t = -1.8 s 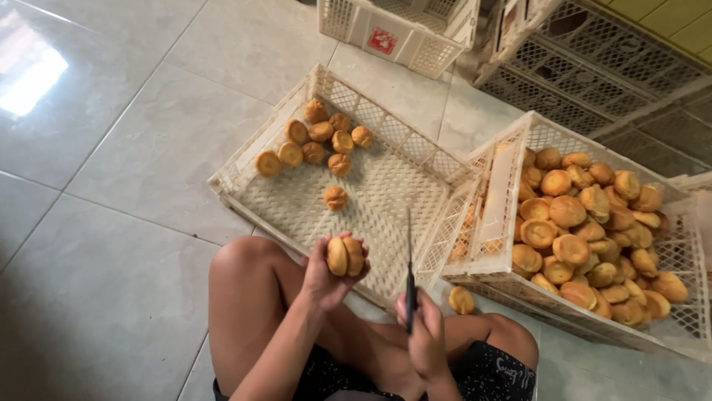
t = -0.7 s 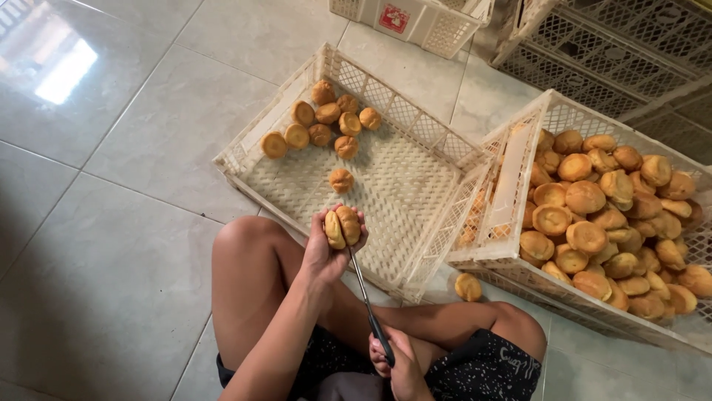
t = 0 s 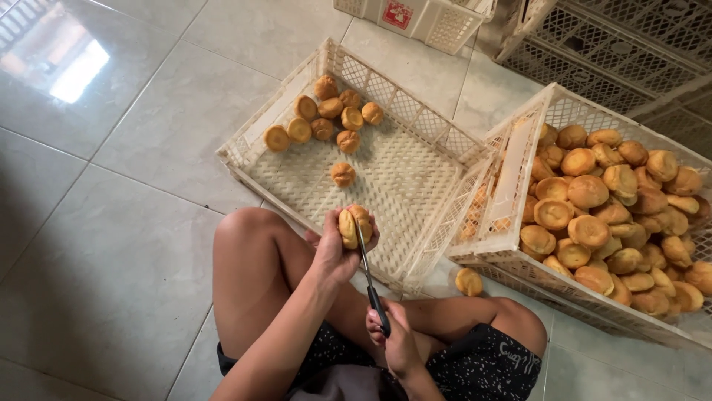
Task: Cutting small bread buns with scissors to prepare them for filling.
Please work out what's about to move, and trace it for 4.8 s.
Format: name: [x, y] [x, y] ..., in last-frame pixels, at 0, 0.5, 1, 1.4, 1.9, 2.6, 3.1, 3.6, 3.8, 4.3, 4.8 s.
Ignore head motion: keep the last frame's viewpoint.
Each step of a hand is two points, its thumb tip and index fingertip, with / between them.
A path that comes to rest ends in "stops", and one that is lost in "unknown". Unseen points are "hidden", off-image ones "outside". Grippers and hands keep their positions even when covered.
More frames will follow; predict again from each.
black-handled scissors: [368, 278] [370, 271] [373, 268] [370, 274] [359, 293] [352, 277] [352, 264] [352, 263] [361, 274] [445, 337] [471, 380]
pair of golden buns: [355, 226] [358, 229] [365, 232] [361, 227] [334, 205] [339, 210] [344, 212] [346, 215] [358, 224] [511, 202] hidden
small yellow bun: [468, 281] [468, 281] [468, 281] [468, 281] [468, 281] [468, 281] [468, 281] [468, 281] [468, 281] [468, 281] [475, 294]
left hand: [339, 207]/[357, 209] [345, 210]/[363, 211] [352, 211]/[369, 213] [346, 205]/[367, 208] [317, 183]/[337, 185] [328, 187]/[349, 193] [330, 191]/[351, 196] [334, 194]/[351, 199] [352, 211]/[357, 206] [490, 188]/[487, 163] [484, 309]/[491, 297]
right hand: [374, 311]/[369, 312] [375, 302]/[371, 299] [374, 299]/[375, 305] [368, 307]/[365, 314] [365, 328]/[366, 335] [357, 311]/[356, 317] [353, 294]/[354, 302] [351, 295]/[347, 302] [358, 302]/[356, 308] [456, 374]/[438, 372] outside

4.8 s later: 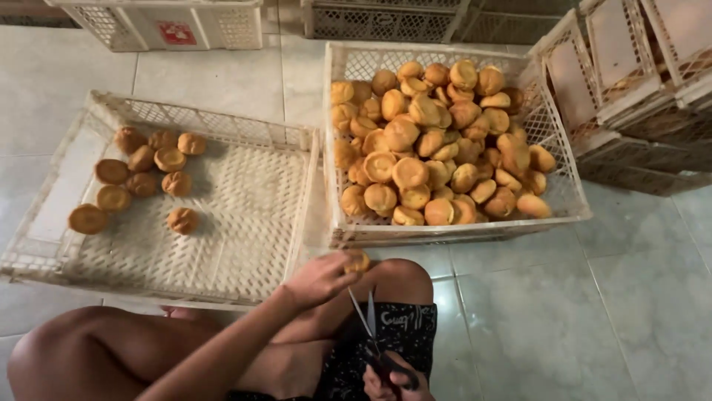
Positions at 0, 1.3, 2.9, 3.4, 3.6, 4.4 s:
black-handled scissors: [375, 345] hidden [434, 199] [472, 236] [415, 224] [191, 269]
small yellow bun: [356, 263] [407, 260] [384, 188] [393, 216] [365, 175] hidden
round flat-bottomed bun: [88, 218] [88, 218] hidden [83, 368] [119, 311] [172, 277]
pale golden bun: [113, 198] [113, 198] hidden [56, 340] [106, 282] [153, 258]
left hand: [355, 277]/[361, 261] [185, 219]/[154, 196] outside/[29, 316] [21, 352]/[76, 340] [82, 303]/[103, 278] [154, 260]/[131, 248]

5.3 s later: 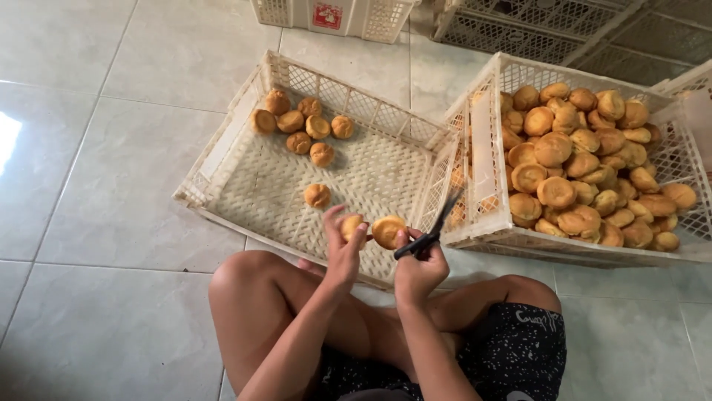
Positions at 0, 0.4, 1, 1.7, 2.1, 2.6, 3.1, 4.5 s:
black-handled scissors: [433, 234] [415, 234] [366, 259] [351, 289] [343, 272] [344, 290] [337, 277] [321, 259]
round flat-bottomed bun: [389, 232] [364, 237] [327, 217] [306, 222] [312, 226] [299, 222] [293, 214] [300, 221]
pale golden bun: [353, 227] [347, 223] [340, 217] [320, 215] [325, 219] [311, 216] [305, 207] [311, 212]
left hand: [355, 226]/[345, 212] [369, 228]/[369, 210] [313, 211]/[322, 196] [295, 208]/[310, 198] [302, 211]/[323, 205] [281, 207]/[310, 200] [278, 198]/[288, 197] [285, 204]/[292, 201]
right hand: [397, 230]/[410, 230] [381, 234]/[387, 235] [375, 282]/[367, 292] [361, 316]/[362, 323] [349, 294]/[351, 301] [348, 311]/[350, 318] [351, 302]/[355, 310] [318, 280]/[322, 294]

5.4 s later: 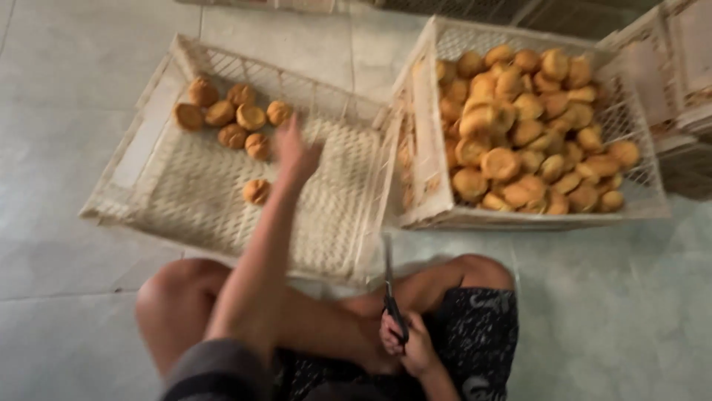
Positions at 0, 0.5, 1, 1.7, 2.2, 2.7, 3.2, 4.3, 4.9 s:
black-handled scissors: [389, 299] [390, 291] [394, 292] [280, 262] [291, 293] [282, 283] [269, 268] [263, 283] [267, 283]
ridged orange bun: [256, 192] [258, 157] [259, 124] [242, 240] [215, 223] [219, 222] [213, 221] [193, 216] [194, 219]
puffy golden bun: [241, 95] [241, 95] [245, 107] [269, 227] [238, 212] [240, 211] [235, 209] [218, 201] [218, 207]
left hand: [314, 145]/[302, 115] [254, 168]/[254, 160] [262, 139]/[261, 115] [234, 221]/[254, 208] [203, 210]/[218, 197] [205, 209]/[222, 196] [202, 209]/[214, 196] [176, 205]/[186, 202] [179, 208]/[192, 203]
right hand: [390, 319]/[388, 324] [390, 317]/[386, 319] [392, 316]/[390, 321] [293, 286]/[293, 292] [299, 321]/[302, 329] [292, 307]/[295, 315] [277, 294]/[282, 302] [280, 308]/[285, 319] [287, 301]/[288, 317]

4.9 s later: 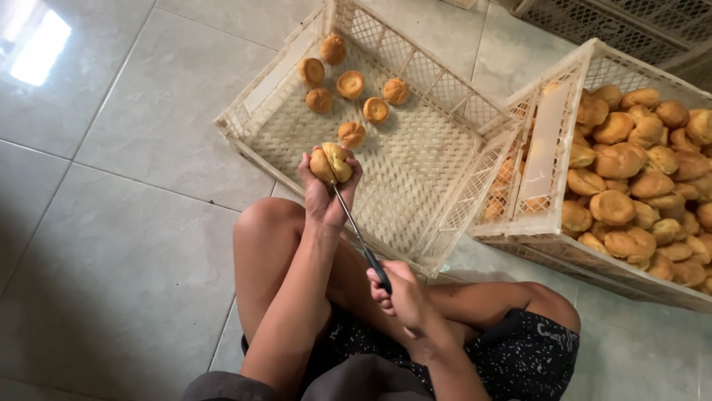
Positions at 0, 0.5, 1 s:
black-handled scissors: [364, 245] [351, 220] [357, 240]
right hand: [377, 267]/[375, 282] [350, 241]/[357, 257] [360, 272]/[361, 283]

